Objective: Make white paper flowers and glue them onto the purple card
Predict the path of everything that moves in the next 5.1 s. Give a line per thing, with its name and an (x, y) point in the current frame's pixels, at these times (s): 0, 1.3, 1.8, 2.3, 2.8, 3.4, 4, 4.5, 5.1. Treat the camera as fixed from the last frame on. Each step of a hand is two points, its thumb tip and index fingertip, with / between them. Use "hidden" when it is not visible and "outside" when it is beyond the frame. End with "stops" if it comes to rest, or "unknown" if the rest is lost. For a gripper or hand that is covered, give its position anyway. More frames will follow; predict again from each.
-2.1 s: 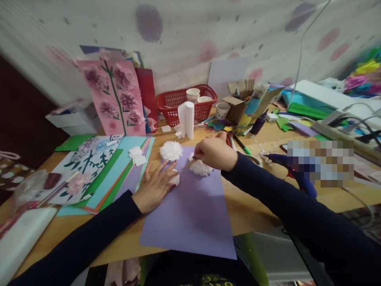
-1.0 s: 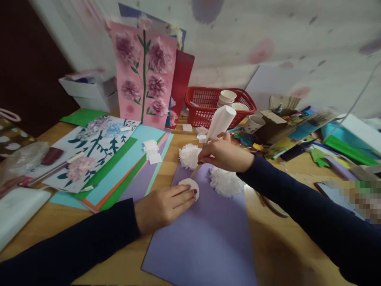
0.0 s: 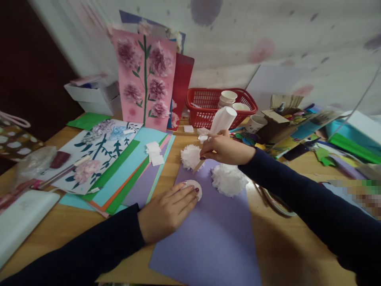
wooden craft stick: (199, 165) (178, 171) (176, 174) hidden hidden (178, 166) (184, 172) (196, 168) (216, 162)
left hand: (187, 209)/(198, 201) (209, 225)/(208, 205) (206, 220)/(208, 202) (205, 222)/(209, 203) (203, 218)/(206, 200) (198, 213)/(202, 193) (201, 215)/(202, 195) (198, 213)/(201, 195) (178, 199)/(182, 188)
right hand: (202, 156)/(201, 162) (173, 164)/(177, 170) (165, 167)/(171, 163) unknown

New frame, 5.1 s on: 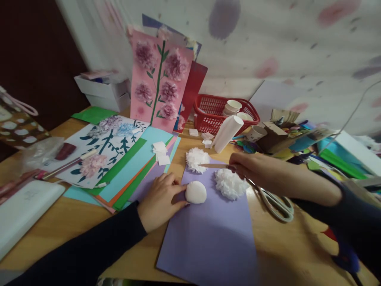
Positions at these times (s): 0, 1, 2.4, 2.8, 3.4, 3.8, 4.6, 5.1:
wooden craft stick: (223, 166) (249, 211) (215, 259) (197, 257) (191, 247) (192, 250) (189, 241) (216, 259)
left hand: (183, 199)/(187, 189) (189, 168)/(183, 170) (195, 187)/(199, 182) (195, 192)/(201, 186) (196, 193)/(201, 187) (195, 192)/(201, 186) (196, 188)/(202, 184) (189, 193)/(196, 192)
right hand: (233, 167)/(235, 173) (250, 214)/(252, 225) (203, 239)/(194, 226) (192, 224)/(184, 215) (191, 218)/(183, 212) (191, 220)/(181, 214) (193, 216)/(185, 216) (207, 228)/(198, 220)

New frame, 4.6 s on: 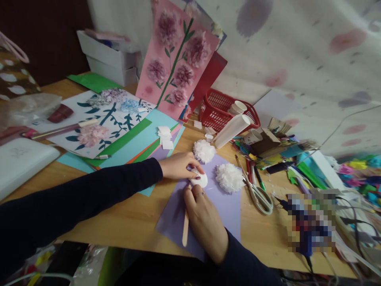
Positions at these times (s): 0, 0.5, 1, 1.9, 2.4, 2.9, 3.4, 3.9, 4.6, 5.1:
wooden craft stick: (186, 221) (215, 236) (228, 249) (221, 248) (215, 240) (209, 231) (223, 252) (220, 245) (210, 237) (205, 232)
purple card with white flowers: (207, 199) (207, 199) (207, 199) (218, 188) (223, 189) stops
left hand: (198, 175)/(203, 173) (190, 179)/(197, 179) (191, 193)/(209, 165) (192, 200)/(205, 178) (192, 205)/(206, 179) unknown
right hand: (192, 199)/(184, 199) (208, 210)/(200, 203) (223, 222)/(211, 209) (212, 220)/(206, 221) (207, 216)/(204, 223) (206, 220)/(204, 223) (209, 222)/(209, 230) (209, 219)/(205, 221) (201, 212)/(200, 217) (198, 210)/(195, 212)

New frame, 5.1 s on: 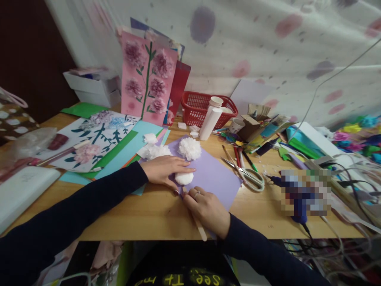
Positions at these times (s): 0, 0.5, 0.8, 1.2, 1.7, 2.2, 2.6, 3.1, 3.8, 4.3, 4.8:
wooden craft stick: (195, 217) (203, 217) (204, 216) (202, 213) (228, 210) (221, 197) (215, 189) (202, 233) (216, 167) stops
left hand: (179, 191)/(194, 171) (183, 184)/(192, 182) (182, 184)/(192, 182) (181, 187)/(192, 183) (177, 177)/(192, 161) (182, 192)/(192, 180) (181, 190)/(192, 179) (170, 181)/(190, 173) (184, 188)/(196, 183) stops
right hand: (187, 199)/(185, 202) (192, 200)/(193, 205) (195, 200)/(194, 205) (193, 199)/(191, 199) (215, 193)/(212, 196) (212, 191)/(208, 195) (207, 184)/(206, 188) (189, 210)/(182, 208) (202, 167)/(206, 172) (200, 167)/(207, 172) (198, 167)/(204, 172)

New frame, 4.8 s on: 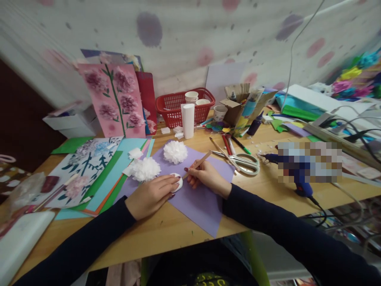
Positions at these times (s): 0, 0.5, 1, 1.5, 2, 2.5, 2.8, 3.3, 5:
wooden craft stick: (199, 163) (213, 157) (214, 160) (224, 183) (238, 208) (220, 167) (213, 172) (211, 164) (205, 167)
purple card with white flowers: (184, 183) (184, 183) (184, 183) (187, 182) (193, 187) (182, 188) (178, 184) stops
white clay disc: (174, 182) (174, 182) (174, 182) (174, 182) (172, 177) (166, 178) stops
left hand: (171, 192)/(182, 188) (165, 189)/(177, 184) (180, 194)/(185, 175) (137, 199)/(145, 191) (165, 187)/(162, 171) (169, 182)/(179, 173) (169, 177)/(172, 171) (173, 178)/(171, 171) (171, 180)/(175, 174)
right hand: (182, 169)/(190, 171) (199, 156)/(207, 161) (203, 156)/(206, 160) (216, 176)/(208, 175) (219, 194)/(213, 195) (209, 160)/(208, 155) (204, 164)/(200, 163) (201, 164)/(199, 161) unknown

